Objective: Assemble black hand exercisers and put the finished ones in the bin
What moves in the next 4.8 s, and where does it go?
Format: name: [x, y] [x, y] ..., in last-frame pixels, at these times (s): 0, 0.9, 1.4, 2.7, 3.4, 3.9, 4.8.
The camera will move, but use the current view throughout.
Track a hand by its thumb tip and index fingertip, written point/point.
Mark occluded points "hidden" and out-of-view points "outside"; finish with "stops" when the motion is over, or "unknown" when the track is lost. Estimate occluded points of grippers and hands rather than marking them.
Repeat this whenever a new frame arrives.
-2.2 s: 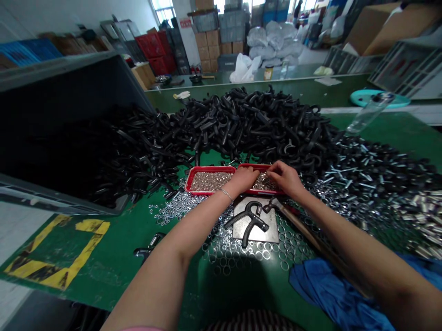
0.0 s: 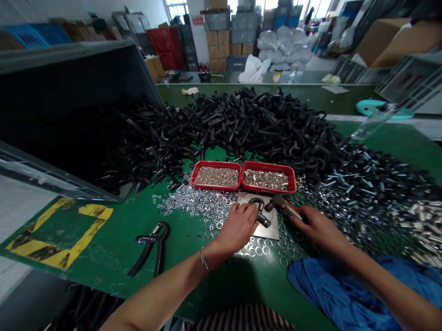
wooden-handled claw hammer: [297, 216] [310, 233] [317, 245] [308, 232] stops
red-handled screwdriver: hidden hidden hidden [273, 195] [276, 197] [279, 197] [313, 193]
left hand: [260, 222]/[259, 210] [258, 218]/[251, 195] [260, 226]/[252, 208] [254, 221]/[248, 209] [255, 221]/[247, 209] [255, 221]/[247, 209] [253, 216]/[250, 199]
right hand: [292, 218]/[296, 220] [302, 228]/[300, 237] [291, 207]/[291, 206] [265, 198]/[268, 198] [268, 199]/[272, 198] [266, 200]/[270, 200] [303, 201]/[308, 203]

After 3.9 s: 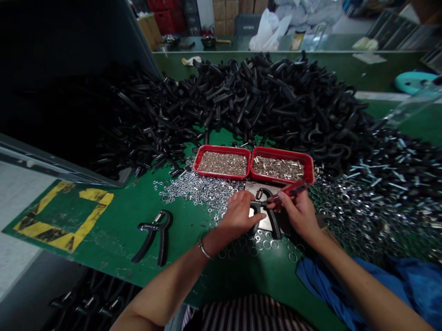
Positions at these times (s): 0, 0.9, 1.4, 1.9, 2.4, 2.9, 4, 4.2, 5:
wooden-handled claw hammer: [330, 234] [330, 234] [330, 234] [330, 234] [330, 234] [330, 234] [355, 250] [360, 254] [318, 227]
red-handled screwdriver: [293, 190] [335, 187] [342, 203] stops
left hand: [264, 215]/[256, 201] [263, 210]/[260, 192] [215, 159]/[216, 161] [212, 158]/[218, 156] [233, 204]/[232, 202] [255, 205]/[255, 207] [262, 209]/[263, 208] [258, 205]/[261, 198] [219, 153]/[221, 154]
right hand: [280, 194]/[284, 194] [324, 196]/[328, 199] [235, 167]/[236, 169] [231, 161]/[229, 163] [263, 178]/[262, 179] [265, 205]/[265, 205] unknown

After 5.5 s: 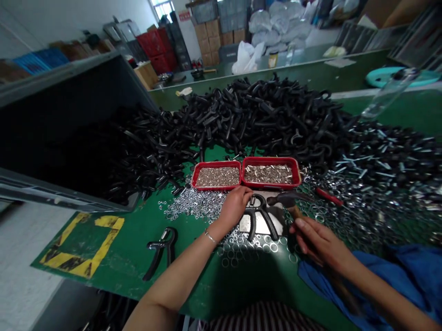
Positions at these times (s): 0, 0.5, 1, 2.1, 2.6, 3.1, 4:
black hand exerciser: [259, 213] [259, 214] [260, 215] [258, 218] [160, 251] stops
wooden-handled claw hammer: [309, 235] [320, 239] [318, 240] [289, 211] [313, 232] [340, 256] [344, 261]
left hand: [252, 195]/[253, 196] [253, 193]/[255, 195] [257, 199]/[254, 195] [252, 218]/[247, 217] [152, 245]/[149, 244] [173, 188]/[179, 186] [211, 223]/[210, 220]
right hand: [296, 222]/[291, 232] [302, 218]/[297, 227] [299, 221]/[293, 226] [279, 200]/[284, 211] unknown

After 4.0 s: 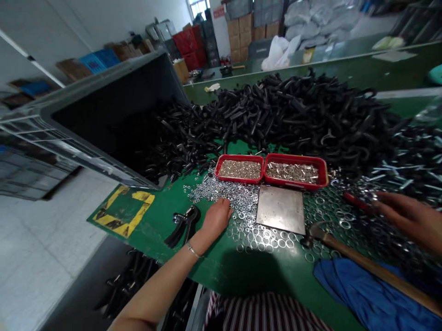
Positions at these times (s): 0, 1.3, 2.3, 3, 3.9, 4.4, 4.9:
metal spring with adjuster bolt: hidden [283, 197] [289, 205] [289, 208] [303, 201] [299, 205] [300, 221]
black plastic exerciser handle: hidden hidden hidden hidden hidden [269, 200] [284, 231]
left hand: [229, 211]/[228, 208] [280, 200]/[278, 197] [205, 181]/[206, 180] [286, 207]/[283, 205] [208, 163]/[210, 162] [272, 206]/[271, 194] [304, 239]/[299, 229]

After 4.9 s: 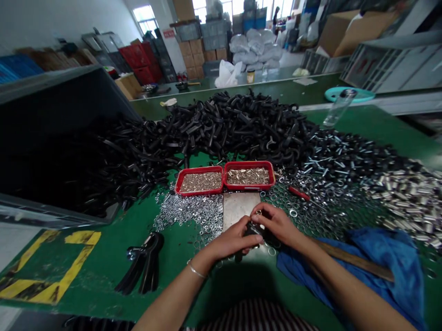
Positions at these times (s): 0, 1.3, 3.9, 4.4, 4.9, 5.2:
metal spring with adjuster bolt: [257, 221] [232, 196] hidden hidden [228, 204] [230, 205]
black plastic exerciser handle: [246, 234] [234, 207] hidden hidden [239, 217] [239, 223]
left hand: [261, 237]/[259, 228] [237, 198]/[240, 200] unknown
right hand: [253, 215]/[252, 215] [287, 208]/[287, 212] [278, 251]/[257, 231] unknown

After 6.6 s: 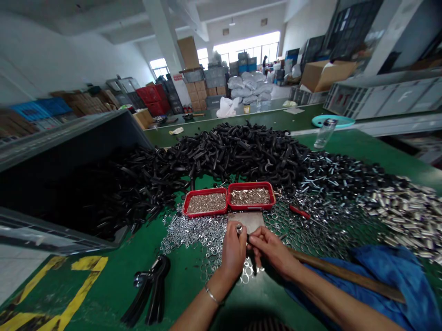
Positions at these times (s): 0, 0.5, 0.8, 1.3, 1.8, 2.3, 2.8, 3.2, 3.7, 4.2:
wooden-handled claw hammer: [325, 267] [325, 267] [319, 262] [316, 250] [315, 240] [299, 244] [287, 240] stops
metal spring with adjuster bolt: [240, 228] [253, 223] [256, 227] [256, 227] [256, 227] [256, 227] [253, 221] [250, 217] [255, 217] [256, 216]
black plastic exerciser handle: [248, 246] [253, 240] [242, 231] [242, 231] [242, 231] [246, 233] [246, 234] [247, 230] [245, 240] [254, 238]
left hand: [242, 226]/[244, 229] [254, 229]/[252, 230] [252, 202]/[253, 201] [242, 195]/[242, 196] [245, 203]/[246, 203] [249, 221]/[244, 224] [254, 245]/[243, 213] [256, 239]/[240, 216] [211, 179]/[214, 175] [209, 163]/[207, 160]
right hand: [251, 237]/[252, 241] [258, 241]/[258, 242] [310, 257]/[303, 255] [309, 246]/[310, 245] [309, 243]/[310, 239] [286, 238]/[288, 246] [279, 240]/[278, 240] [266, 227]/[261, 225] [249, 222]/[245, 223] [254, 217]/[249, 226]

